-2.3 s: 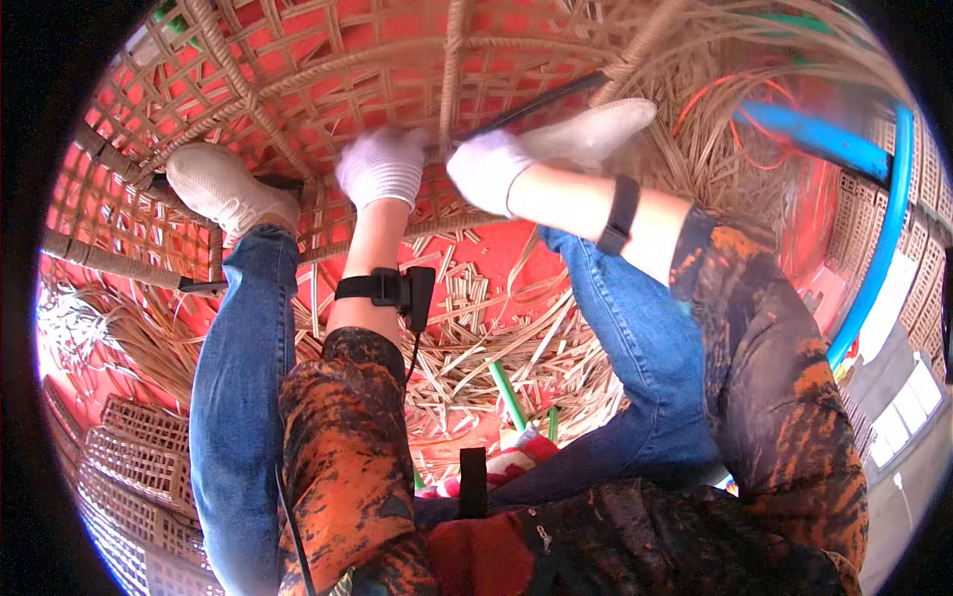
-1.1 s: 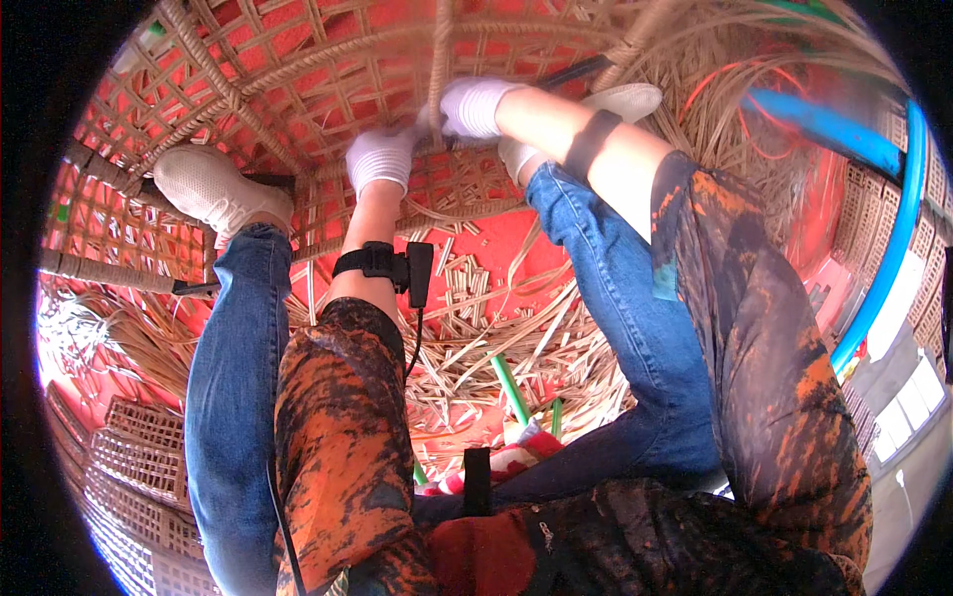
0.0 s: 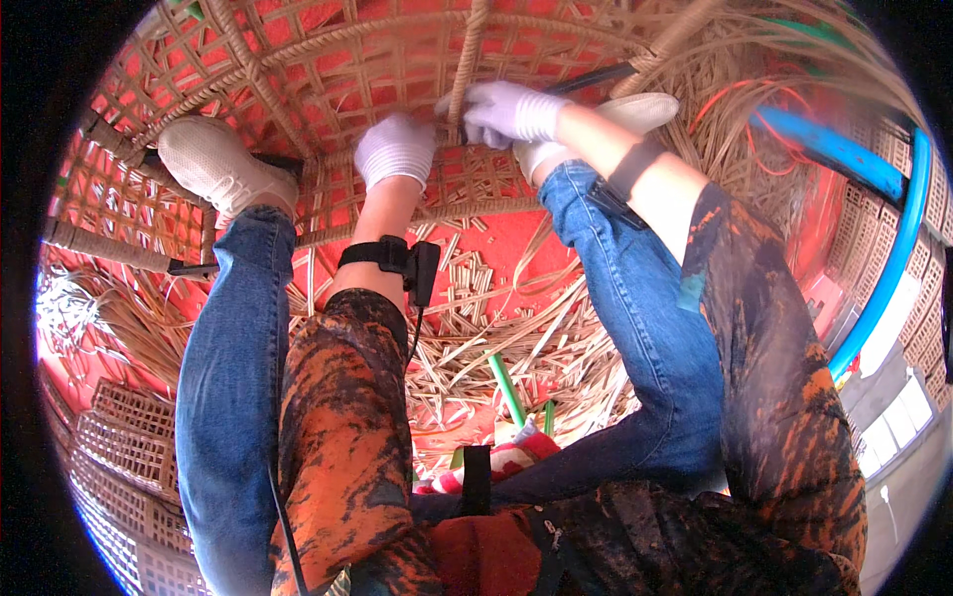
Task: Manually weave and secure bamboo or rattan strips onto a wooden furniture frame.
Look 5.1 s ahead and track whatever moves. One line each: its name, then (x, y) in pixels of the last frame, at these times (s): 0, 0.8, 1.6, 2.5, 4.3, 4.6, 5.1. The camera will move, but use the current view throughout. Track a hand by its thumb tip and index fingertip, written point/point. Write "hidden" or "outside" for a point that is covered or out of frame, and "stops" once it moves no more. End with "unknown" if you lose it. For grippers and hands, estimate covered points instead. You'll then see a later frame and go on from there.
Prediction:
left hand: (425, 121)/(407, 133) (423, 129)/(396, 133) (421, 131)/(395, 137) (421, 130)/(396, 133) outside outside outside
right hand: (465, 117)/(446, 113) (471, 138)/(469, 135) (470, 120)/(451, 113) (466, 124)/(468, 120) (469, 188)/(469, 181) (480, 193)/(479, 185) (459, 195)/(452, 181)

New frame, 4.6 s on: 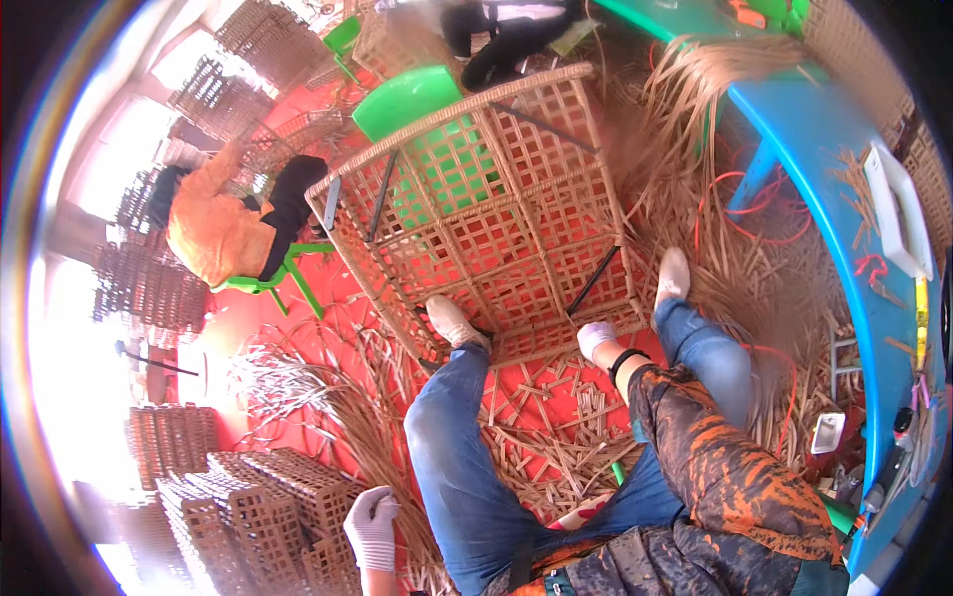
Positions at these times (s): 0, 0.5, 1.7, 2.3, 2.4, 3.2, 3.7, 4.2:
woven rattan basket frame: (484, 221) (484, 221) (478, 299) (474, 306) (472, 329) (474, 395) (501, 330) (510, 372)
left hand: (386, 501)/(387, 491) (422, 531)/(418, 518) (395, 397)/(398, 395) (204, 278)/(216, 265) (229, 293)/(232, 282) (343, 190)/(353, 184) (374, 368)/(385, 331) (544, 320)/(532, 270)
right hand: (584, 344)/(585, 342) (571, 346)/(569, 341) (497, 425)/(504, 427) (352, 365)/(377, 380) (364, 388)/(386, 407) (447, 406)/(441, 432) (530, 283)/(523, 307) (556, 271)/(560, 297)

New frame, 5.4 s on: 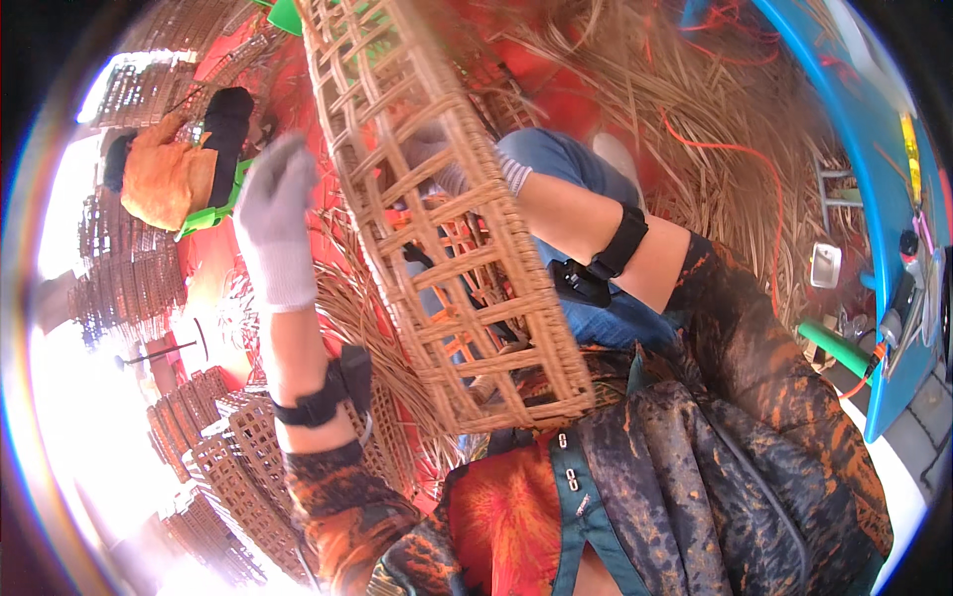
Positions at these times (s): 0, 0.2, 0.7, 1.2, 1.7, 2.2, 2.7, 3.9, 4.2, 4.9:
woven rattan basket frame: (447, 223) (453, 219) (476, 212) (475, 212) (479, 207) (475, 200) (477, 184) (479, 173) stops
left hand: (303, 156)/(303, 137) (348, 232)/(367, 206) (405, 220)/(390, 184) (366, 192)/(399, 166) (382, 215)/(408, 171) (374, 211)/(417, 161) (376, 206)/(407, 170) (380, 194)/(421, 156) stops
right hand: (445, 149)/(422, 159) (489, 195)/(466, 205) (503, 203)/(469, 185) (485, 186)/(458, 163) (473, 69)/(446, 77) (478, 147)/(455, 145) (481, 140)/(466, 141) (458, 143)/(444, 134) (451, 158)/(437, 147) (440, 168)/(428, 155)

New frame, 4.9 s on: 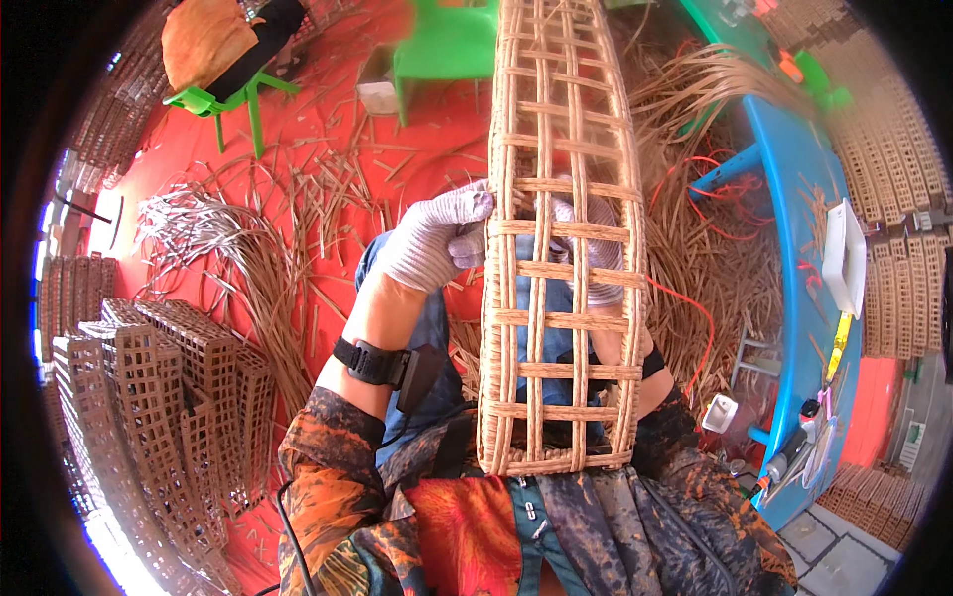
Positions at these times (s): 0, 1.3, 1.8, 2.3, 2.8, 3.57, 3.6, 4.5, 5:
woven rattan basket frame: (564, 231) (544, 225) (555, 219) (560, 220) (556, 231) stops
left hand: (480, 192)/(513, 191) (478, 176)/(496, 189) (499, 173)/(521, 191) (508, 170)/(511, 184) (500, 173)/(510, 187) (500, 173)/(509, 188) (503, 172)/(510, 188) (493, 165)/(514, 186) (494, 168)/(511, 193)
right hand: (539, 210)/(528, 193) (522, 228)/(511, 215) (525, 244)/(512, 231) (602, 229)/(590, 217) (575, 195)/(575, 175) (614, 113)/(605, 118) (670, 79)/(654, 88) (556, 169)/(569, 184) (571, 176)/(581, 193)

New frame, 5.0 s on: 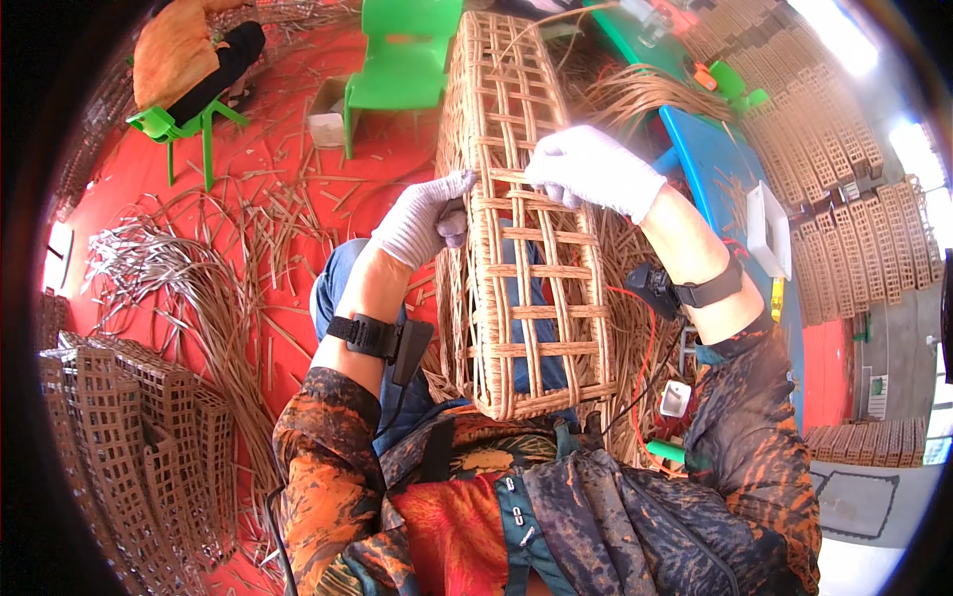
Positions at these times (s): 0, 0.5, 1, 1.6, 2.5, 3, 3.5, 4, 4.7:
woven rattan basket frame: (524, 223) (522, 224) (516, 226) (519, 220) (521, 224) (520, 214) (521, 229) (528, 227) (538, 236)
thin rattan strip: (503, 176) (495, 179) (469, 189) (469, 183) (417, 118) (402, 150) (409, 132) (444, 198) (496, 166)
left hand: (466, 170)/(479, 191) (463, 172)/(477, 192) (466, 180)/(478, 193) (461, 185)/(461, 194) (412, 101)/(427, 111) (400, 148)/(412, 151) (400, 118)/(421, 132) (437, 155)/(453, 158) (502, 168)/(481, 195)
right hand: (533, 172)/(540, 186) (519, 174)/(526, 190) (469, 166)/(472, 150) (451, 34)/(450, 37) (512, 319)/(506, 275) (540, 301)/(536, 274) (509, 197)/(486, 181) (525, 190)/(504, 163) (525, 180)/(516, 163)

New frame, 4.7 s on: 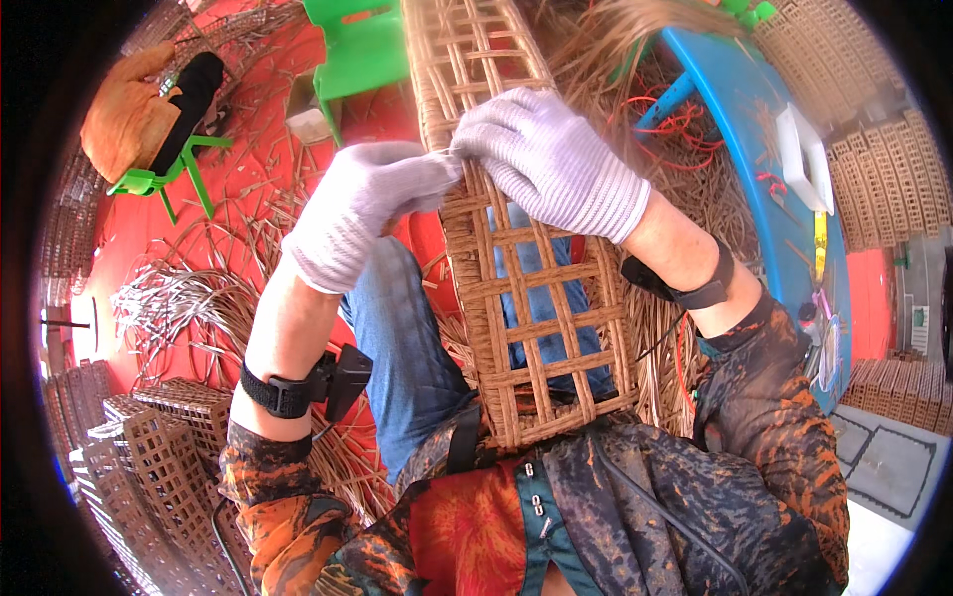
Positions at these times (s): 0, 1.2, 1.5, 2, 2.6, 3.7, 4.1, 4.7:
woven rattan basket frame: (514, 231) (451, 175) (494, 204) (493, 206) (483, 219) (469, 228) (468, 222) (475, 199)
grey pneumatic staple gun: (814, 347) (814, 347) (813, 339) (851, 171) (392, 121) (347, 144) (289, 193) (832, 242)
left hand: (446, 164)/(432, 200) (371, 213)/(390, 189) (418, 216)/(415, 215) (405, 211)/(406, 224) (416, 222)/(419, 228) (409, 221)/(416, 228) (399, 218)/(402, 223) (420, 233)/(425, 207)
right hand: (488, 162)/(471, 144) (793, 284)/(808, 283) (801, 345)/(822, 345) (856, 193)/(838, 170) (557, 194)/(539, 130) (516, 195)/(498, 140) (485, 210)/(489, 160) (825, 238)/(823, 242)

